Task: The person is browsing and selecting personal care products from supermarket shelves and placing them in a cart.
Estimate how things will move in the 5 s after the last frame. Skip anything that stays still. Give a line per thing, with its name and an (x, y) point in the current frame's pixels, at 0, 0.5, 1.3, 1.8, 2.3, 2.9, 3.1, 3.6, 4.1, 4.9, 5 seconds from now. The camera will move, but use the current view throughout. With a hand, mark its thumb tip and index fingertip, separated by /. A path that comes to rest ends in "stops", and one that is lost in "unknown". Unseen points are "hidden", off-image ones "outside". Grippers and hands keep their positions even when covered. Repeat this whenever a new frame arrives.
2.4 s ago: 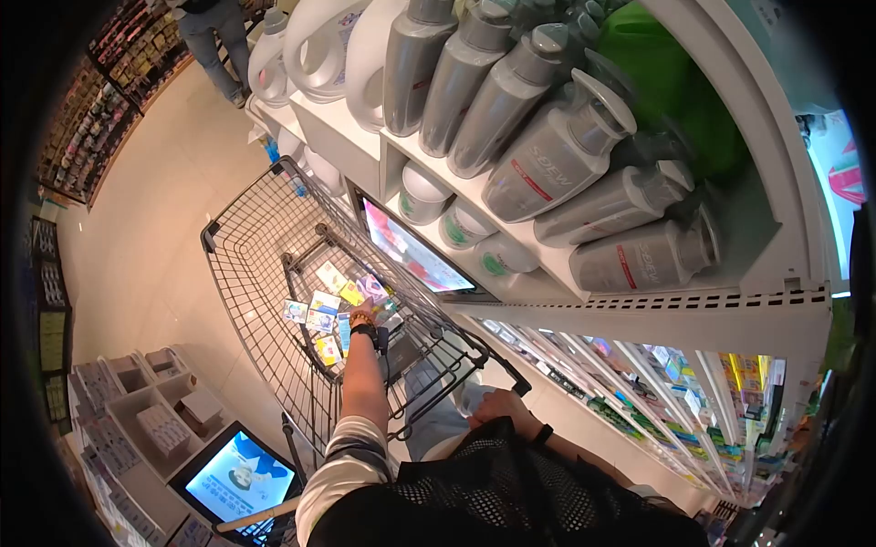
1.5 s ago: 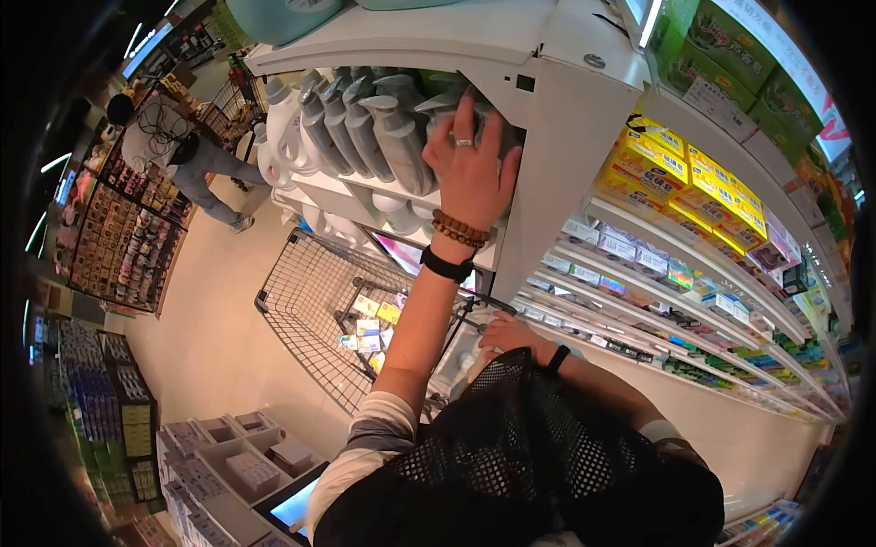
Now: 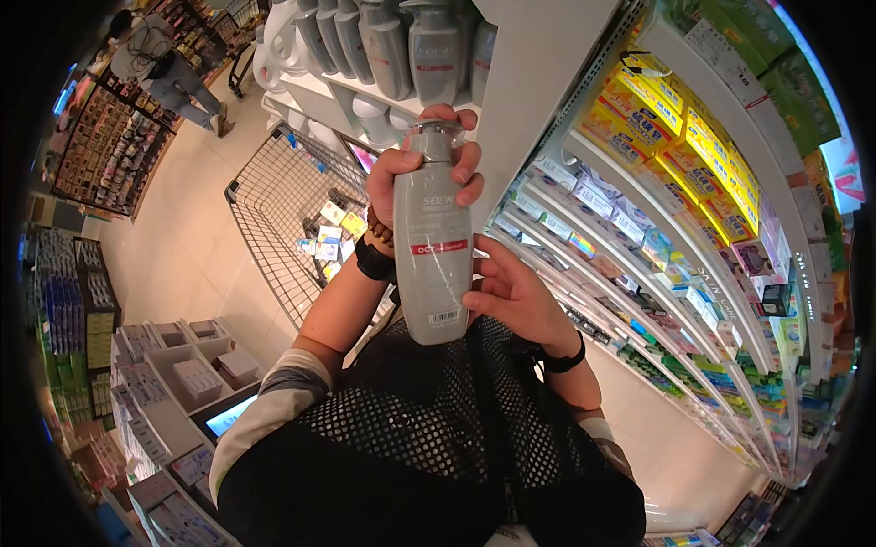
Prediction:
gray pump shampoo bottle: (434, 239) (433, 236) (510, 208) (450, 177) (453, 59) (440, 42) (436, 40) (423, 37) (429, 46) stops
yellow sulfur soap box: (728, 208) (728, 208) (728, 208) (728, 208) (728, 208) (728, 208) (728, 208) (736, 186) (743, 207) (622, 272) (612, 260)
left hand: (403, 153)/(450, 107) (405, 145)/(453, 96) (464, 128)/(477, 87) (458, 181)/(423, 123) (487, 63)/(429, 36) (496, 46)/(455, 16) (497, 46)/(463, 13) (484, 61)/(460, 14) (440, 108)/(424, 78) (629, 303)/(647, 230) (629, 300)/(644, 228)
right hand: (466, 295)/(463, 232) (475, 289)/(469, 225) (575, 219)/(471, 226) (457, 250)/(494, 170) (562, 220)/(590, 181) (631, 225)/(651, 202) (702, 219)/(721, 206) (736, 213)/(757, 198) (744, 224)/(767, 207) (663, 263)/(675, 237) (654, 267)/(663, 237)

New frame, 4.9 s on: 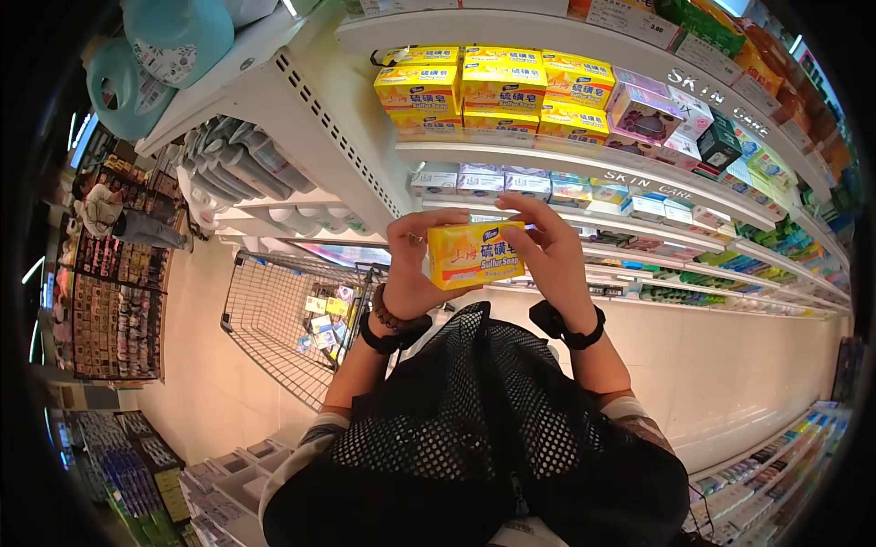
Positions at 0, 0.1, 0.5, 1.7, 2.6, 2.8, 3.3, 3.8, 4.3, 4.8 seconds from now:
yellow sulfur soap box: (476, 254) (464, 248) (454, 267) (313, 302) (329, 286) stops
purple Lux soap box: (643, 112) (643, 112) (643, 112) (643, 112) (643, 112) (594, 84) (641, 125) (456, 280) (416, 289) (385, 293)
left hand: (480, 282)/(432, 214) (480, 279)/(427, 215) (466, 296)/(444, 234) (291, 301)/(305, 307) (355, 267)/(353, 265) (398, 294)/(383, 281) (397, 297)/(383, 278) (465, 301)/(439, 244) (447, 299)/(413, 239) (401, 309)/(377, 275)
right hand: (503, 225)/(504, 193) (500, 233)/(499, 199) (474, 254)/(460, 242) (404, 292)/(399, 283) (554, 143)/(551, 134) (617, 130)/(619, 108) (654, 150)/(663, 131) (475, 261)/(472, 240) (459, 260)/(444, 245) (419, 266)/(405, 276)

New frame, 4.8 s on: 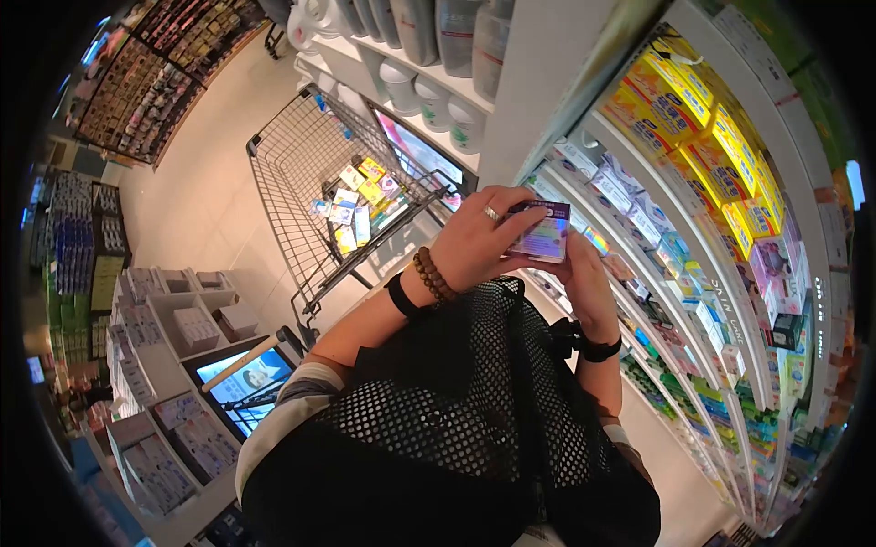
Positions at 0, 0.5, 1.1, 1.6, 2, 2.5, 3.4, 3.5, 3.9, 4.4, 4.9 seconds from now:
purple Lux soap box: (537, 231) (336, 198) (330, 233) (358, 234) stops
lavender and white Safeguard soap box: (618, 180) (618, 180) (618, 180) (618, 180) (618, 180) (618, 180) (622, 185) (619, 187) (607, 235) (581, 303) (555, 314)
wire shopping cart: (349, 198) (318, 173) (312, 168) (362, 144) (386, 166) (387, 197) (388, 210) (387, 217) (405, 227) (399, 237) (399, 237)
left hand: (523, 252)/(543, 208) (326, 185)/(326, 199) (338, 240)/(334, 244) (344, 229)/(341, 228) (442, 176)/(428, 184) (473, 218)/(467, 205) (493, 240)/(489, 232) (498, 246)/(494, 237) (531, 283)/(530, 234) (587, 342)/(600, 276) (550, 340)/(573, 312)
right hand: (577, 228)/(542, 222) (412, 220)/(418, 212) (413, 224)/(424, 227) (435, 215)/(434, 204) (599, 242)/(600, 235) (631, 291)/(632, 285) (635, 220)/(637, 215) (640, 218)/(642, 209) (627, 265)/(638, 254) (620, 311)/(618, 294) (591, 311)/(571, 299)

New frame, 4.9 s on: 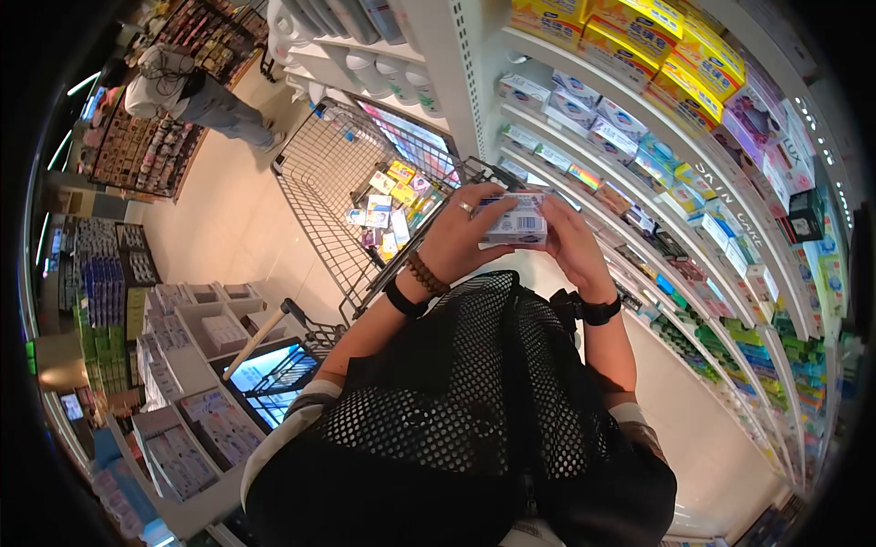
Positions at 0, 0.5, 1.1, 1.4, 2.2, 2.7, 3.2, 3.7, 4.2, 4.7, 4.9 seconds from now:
purple Lux soap box: (371, 237) (371, 237) (371, 237) (374, 231) (380, 217) (375, 223) (369, 229) stops
lavender and white Safeguard soap box: (513, 220) (343, 208) (378, 233) (364, 193) (357, 191) stops
white Safeguard soap box: (524, 92) (524, 92) (524, 92) (524, 92) (524, 92) (524, 92) (531, 82) (482, 221) (486, 218) (460, 237) (440, 253)
wire shopping cart: (372, 198) (372, 198) (353, 167) (344, 163) (372, 144) (368, 152) (371, 187) stops
left hand: (507, 244)/(516, 201) (342, 205)/(336, 216) (378, 219)/(381, 230) (362, 205)/(367, 220) (380, 219)/(378, 228) (396, 187)/(393, 186) (464, 266)/(462, 221) (495, 237)/(481, 182) (503, 239)/(489, 182) (441, 229)/(447, 231) (390, 233)/(412, 240)
right hand: (548, 208)/(529, 205) (491, 236)/(488, 220) (467, 238)/(459, 221) (462, 233)/(453, 218) (468, 224)/(458, 206) (509, 184)/(501, 164) (540, 93)/(543, 69) (507, 200)/(505, 173) (524, 203)/(516, 178) (470, 246)/(458, 215) (428, 228)/(435, 219)

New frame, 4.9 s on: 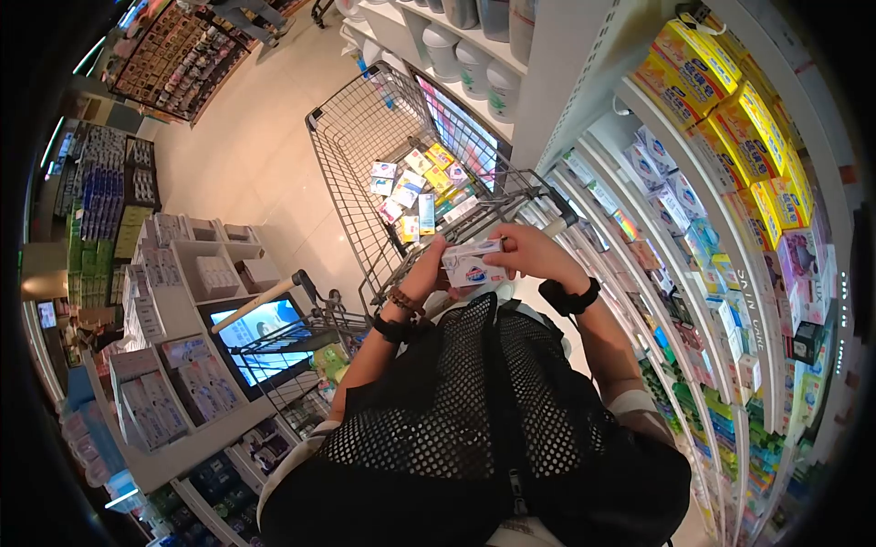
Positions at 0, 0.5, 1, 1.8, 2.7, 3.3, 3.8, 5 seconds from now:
white Safeguard soap box: (474, 264) (446, 189) (392, 141) stops
green and white Safeguard soap box: hidden hidden hidden (598, 195) (563, 264) (512, 256) (444, 265) (406, 107)
left hand: (434, 236)/(453, 248) (395, 301)/(379, 277) (399, 299)/(381, 269) (471, 261)/(446, 225) (588, 302)/(616, 247) (543, 308)/(552, 240) (398, 235)/(432, 253) (401, 277)/(388, 268)
right hand: (485, 251)/(490, 240) (436, 192)/(450, 187) (402, 164)/(418, 169) (607, 198)/(618, 187) (640, 265)/(626, 258) (591, 274)/(576, 247) (450, 252)/(454, 245) (530, 189)/(525, 193)

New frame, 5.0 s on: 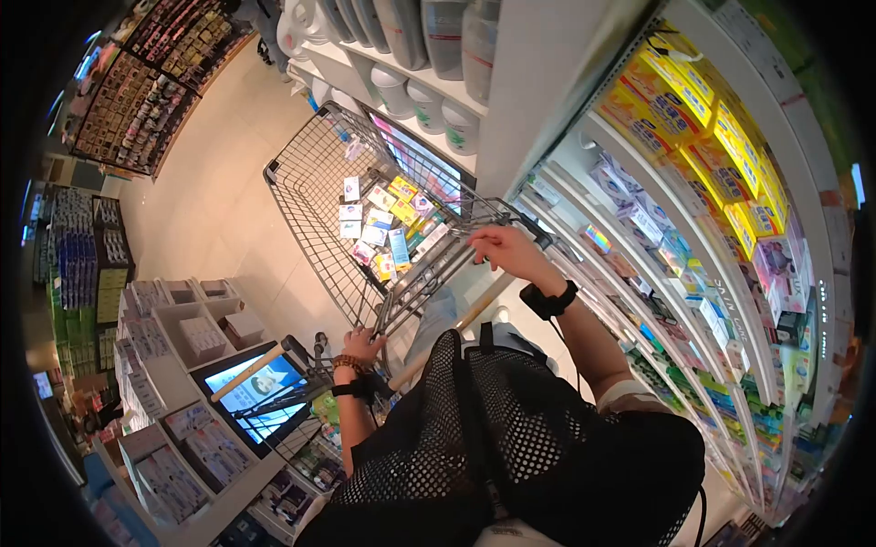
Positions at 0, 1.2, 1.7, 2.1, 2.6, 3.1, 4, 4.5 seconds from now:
shiny pink soap box: hidden (582, 300) (536, 300) (513, 294) (479, 283) (423, 245) (437, 219) (515, 316)
wire shopping cart: (372, 222) (355, 213) stops
left hand: (379, 334)/(366, 326) (534, 313)/(546, 256) (550, 337)/(557, 279) (523, 319)/(512, 266) (491, 307)/(472, 249) (413, 252)/(402, 250) (407, 231)/(404, 229) (467, 314)/(472, 325)
right hand: (482, 236)/(479, 239) (591, 298)/(592, 282) (558, 293)/(560, 264) (544, 278)/(527, 256) (505, 263)/(487, 245) (464, 255)/(466, 252) (480, 210)/(457, 209) (551, 313)/(530, 267)

